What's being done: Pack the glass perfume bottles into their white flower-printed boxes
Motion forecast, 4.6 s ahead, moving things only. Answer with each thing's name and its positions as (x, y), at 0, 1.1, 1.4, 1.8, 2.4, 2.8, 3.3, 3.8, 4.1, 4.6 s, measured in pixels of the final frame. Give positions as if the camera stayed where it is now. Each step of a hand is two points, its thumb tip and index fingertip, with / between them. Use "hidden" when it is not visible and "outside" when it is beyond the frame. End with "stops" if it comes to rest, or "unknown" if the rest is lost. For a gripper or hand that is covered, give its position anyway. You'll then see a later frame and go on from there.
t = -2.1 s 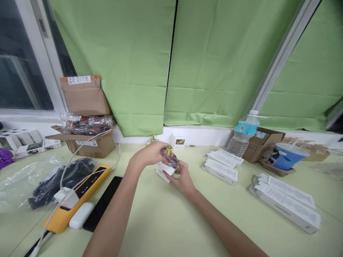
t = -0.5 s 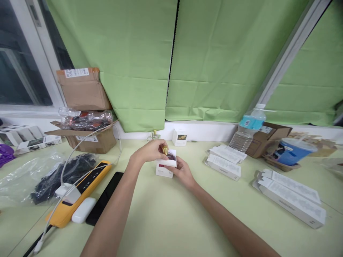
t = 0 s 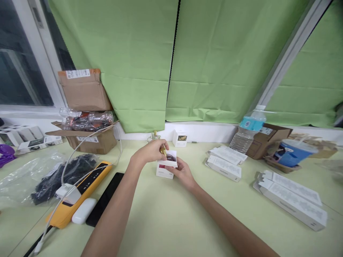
left hand: (165, 159)/(168, 151) (158, 156)/(162, 154) (161, 155)/(165, 154) (167, 158)/(168, 159) (165, 149)/(161, 155) (167, 150)/(165, 149) (168, 157)/(158, 161) (162, 162)/(167, 155) (164, 160)/(169, 157) (164, 165)/(169, 159)
right hand: (168, 167)/(167, 161) (167, 166)/(167, 159) (167, 167)/(167, 159) (167, 167)/(167, 162) (168, 169)/(177, 157) (171, 167)/(170, 163) (173, 166)/(169, 161) (171, 165)/(174, 157) (170, 165)/(172, 158) (170, 165)/(171, 160)

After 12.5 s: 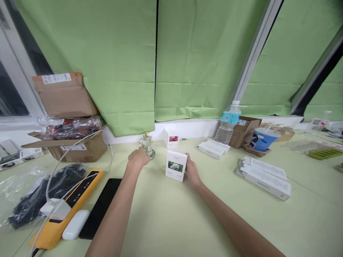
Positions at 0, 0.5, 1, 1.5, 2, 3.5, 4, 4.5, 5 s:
green glass perfume bottle with silver cap: (150, 151) (149, 153) (149, 153) (148, 153) (148, 153) (169, 149) (173, 154) (169, 156) (167, 157)
white box with green flower print: (176, 166) (176, 165) (172, 163) (172, 164) (170, 165) (165, 171) (164, 172) (163, 174) (163, 175)
left hand: (150, 157)/(145, 153) (151, 161)/(141, 150) (146, 161)/(145, 152) (148, 161)/(146, 150) (148, 162)/(147, 151) (172, 158)/(171, 147) (173, 163)/(173, 151) (168, 165)/(166, 155) (166, 165)/(165, 158)
right hand: (187, 154)/(176, 159) (187, 160)/(181, 154) (172, 161)/(171, 158) (172, 163)/(173, 155) (176, 163)/(177, 153) (164, 174)/(171, 164) (162, 176)/(171, 163) (163, 176)/(171, 165) (162, 175)/(167, 159)

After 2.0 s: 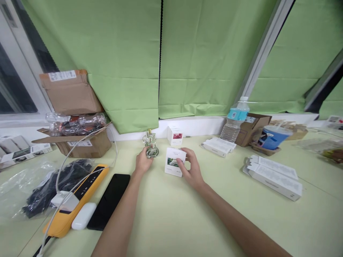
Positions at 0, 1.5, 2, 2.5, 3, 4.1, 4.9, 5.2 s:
green glass perfume bottle with silver cap: (152, 150) (174, 146) (178, 150) (173, 153) (171, 154) (172, 156) hidden hidden
white box with green flower print: (175, 162) (169, 168) (168, 169) stops
left hand: (152, 159)/(150, 148) (177, 155)/(175, 144) (178, 160)/(178, 148) (172, 162)/(170, 152) (170, 162)/(169, 155) (172, 161)/(170, 156) (175, 153)/(163, 159) (170, 156)/(160, 160)
right hand: (180, 160)/(182, 151) (168, 171)/(175, 161) (166, 173)/(175, 160) (167, 173)/(175, 162) (166, 172)/(171, 156) (166, 170)/(167, 166) (166, 170)/(165, 163) (165, 174)/(165, 167)

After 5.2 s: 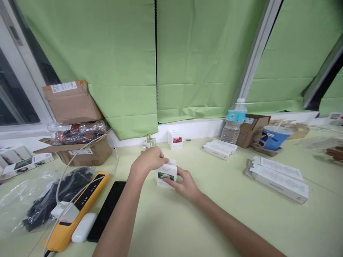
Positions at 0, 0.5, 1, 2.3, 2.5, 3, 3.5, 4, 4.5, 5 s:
left hand: (169, 161)/(160, 166) (164, 179)/(160, 169) (168, 160)/(157, 165) (164, 164)/(168, 156) (169, 164)/(175, 161) (173, 160)/(172, 167) (170, 164)/(169, 162) (170, 159)/(170, 160) (168, 160)/(170, 164) (168, 158)/(167, 164)
right hand: (166, 180)/(165, 172) (165, 187)/(167, 181) (169, 176)/(177, 162) (166, 173)/(169, 167) (169, 171)/(173, 170) (169, 172)/(173, 166) (175, 168)/(179, 159) (176, 164)/(178, 157) (174, 167)/(176, 159) (175, 167)/(175, 159)

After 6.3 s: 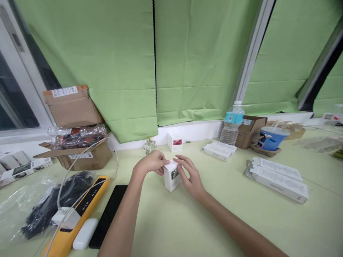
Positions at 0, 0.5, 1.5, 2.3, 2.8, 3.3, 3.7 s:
white box with green flower print: (172, 176) (177, 177) (184, 159) (177, 143) stops
clear glass perfume bottle: hidden (151, 152) (151, 152) (153, 150) (151, 152) (151, 150) (153, 166)
white perfume box with open flaps: (217, 153) (217, 153) (217, 153) (217, 153) (217, 153) (215, 151) (200, 173)
left hand: (173, 163)/(168, 166) (180, 165)/(174, 167) (153, 160)/(153, 158) (158, 154)/(146, 148) (156, 156)/(148, 151) (155, 157)/(149, 151) (156, 172)/(152, 163)
right hand: (180, 168)/(174, 161) (177, 171)/(174, 163) (180, 161)/(186, 150) (173, 147)/(180, 138) (175, 144)/(185, 136) (206, 153)/(212, 151) (200, 176)/(201, 168)

